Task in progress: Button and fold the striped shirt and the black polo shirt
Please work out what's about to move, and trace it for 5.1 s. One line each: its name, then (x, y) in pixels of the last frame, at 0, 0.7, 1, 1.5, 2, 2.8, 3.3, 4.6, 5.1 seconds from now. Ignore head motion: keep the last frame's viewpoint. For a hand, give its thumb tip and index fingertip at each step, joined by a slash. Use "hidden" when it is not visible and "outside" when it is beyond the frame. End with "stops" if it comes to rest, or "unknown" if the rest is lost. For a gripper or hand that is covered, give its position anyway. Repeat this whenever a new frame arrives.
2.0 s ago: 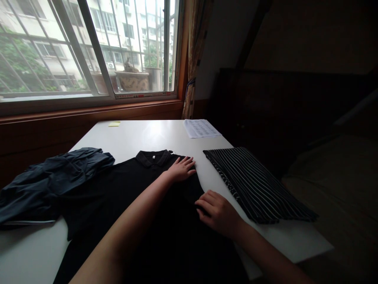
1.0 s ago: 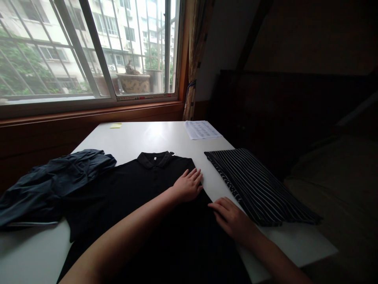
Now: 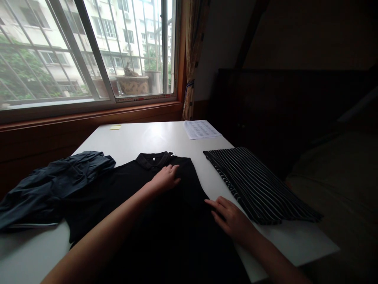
left hand: (179, 179)/(180, 166) (171, 179)/(176, 169) (194, 184)/(199, 175) (194, 171)/(195, 161) (194, 171)/(195, 160) (193, 168)/(194, 158) (180, 167)/(178, 159) (192, 170)/(194, 160) (176, 175)/(179, 163)
right hand: (215, 212)/(205, 201) (216, 212)/(205, 201) (217, 212)/(206, 204) (218, 213)/(206, 206) (193, 204)/(188, 188) (194, 219)/(189, 195) (194, 218)/(189, 195) unknown

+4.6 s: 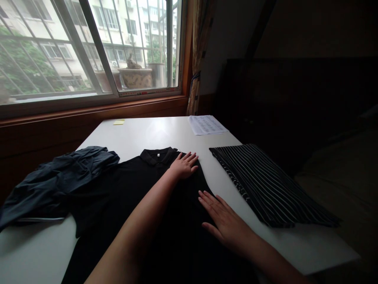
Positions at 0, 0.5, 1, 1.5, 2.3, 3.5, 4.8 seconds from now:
black polo shirt: (162, 222) (164, 226) (166, 229) (166, 231) (165, 223) stops
left hand: (197, 168)/(200, 158) (181, 172)/(184, 161) (147, 175)/(145, 164) (148, 169)/(145, 159) (150, 164)/(147, 155) (91, 188)/(82, 191) (93, 221)/(97, 206)

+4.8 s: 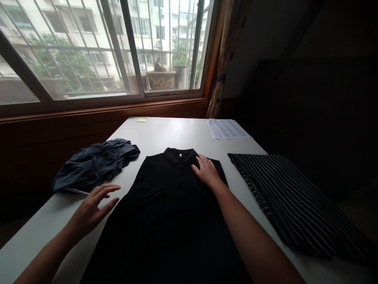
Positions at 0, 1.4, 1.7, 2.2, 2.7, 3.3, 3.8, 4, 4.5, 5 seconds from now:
black polo shirt: (174, 218) (169, 220) (169, 221) (167, 217) (165, 216) (165, 216) (166, 218) (166, 220) (167, 219) (171, 216)
left hand: (117, 201)/(121, 189) (113, 211)/(123, 204) (115, 212)/(125, 204) (113, 211)/(123, 204) (113, 215)/(127, 201) (117, 220)/(131, 207) (118, 220)/(130, 208) (119, 217)/(130, 209) (146, 186)/(154, 181) (165, 165)/(166, 156)
right hand: (194, 165)/(196, 157) (145, 200)/(145, 198) (147, 165)/(148, 159) (142, 158)/(144, 154) (140, 158)/(140, 153) (130, 176)/(136, 165) (133, 170)/(138, 159) (147, 168)/(151, 158) (166, 157)/(161, 153) (168, 159)/(165, 153)

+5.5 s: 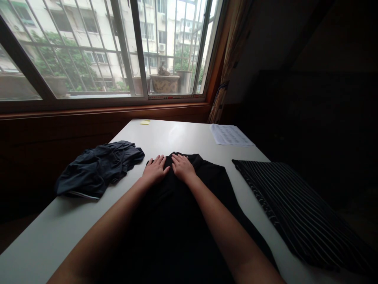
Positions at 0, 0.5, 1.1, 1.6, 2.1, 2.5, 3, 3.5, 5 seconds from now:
left hand: (170, 168)/(167, 158) (170, 167)/(171, 159) (168, 160)/(168, 152) (170, 171)/(170, 160) (170, 167)/(170, 157) (170, 167)/(171, 159) (171, 167)/(170, 158) (170, 167)/(170, 158) (169, 160)/(169, 153)
right hand: (173, 164)/(171, 157) (173, 164)/(171, 157) (173, 164)/(171, 157) (173, 164)/(171, 157) (173, 164)/(171, 157) (174, 163)/(171, 157) (196, 158)/(194, 158) (199, 172)/(200, 164) (195, 160)/(197, 155)

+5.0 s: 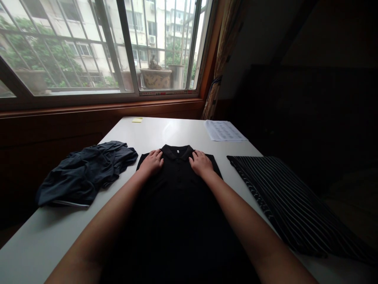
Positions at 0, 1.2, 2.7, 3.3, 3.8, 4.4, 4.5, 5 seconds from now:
black polo shirt: (175, 216) (176, 201) (176, 194) (176, 194) (176, 193) (177, 198) (176, 200) (177, 208)
left hand: (164, 159)/(164, 152) (163, 152)/(163, 146) (163, 148)/(162, 142) (163, 148)/(162, 142) (163, 148)/(163, 143) (165, 167)/(166, 158) (164, 180)/(166, 168) (148, 226)/(158, 206)
right hand: (190, 158)/(192, 153) (188, 151)/(189, 148) (187, 147)/(188, 143) (186, 147)/(188, 143) (190, 152)/(190, 147) (187, 174)/(190, 162) (187, 179)/(189, 166) (207, 213)/(203, 192)

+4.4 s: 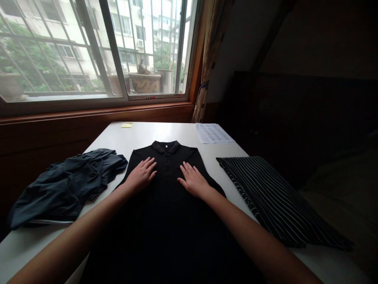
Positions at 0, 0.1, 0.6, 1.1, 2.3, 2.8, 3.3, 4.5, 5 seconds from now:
black polo shirt: (169, 204) (168, 206) (169, 215) (170, 220) (170, 217) (177, 218) (185, 218) (207, 231) (209, 231)
left hand: (156, 173)/(157, 163) (155, 186)/(158, 174) (140, 237)/(149, 215) outside/(137, 254) (91, 273)/(107, 241) outside unknown
right hand: (178, 179)/(181, 166) (178, 184)/(180, 170) (198, 217)/(194, 196) (219, 251)/(211, 221) (239, 254)/(232, 225) (258, 247)/(248, 223) (271, 241)/(265, 221) (295, 209)/(282, 193) (288, 201)/(276, 189)

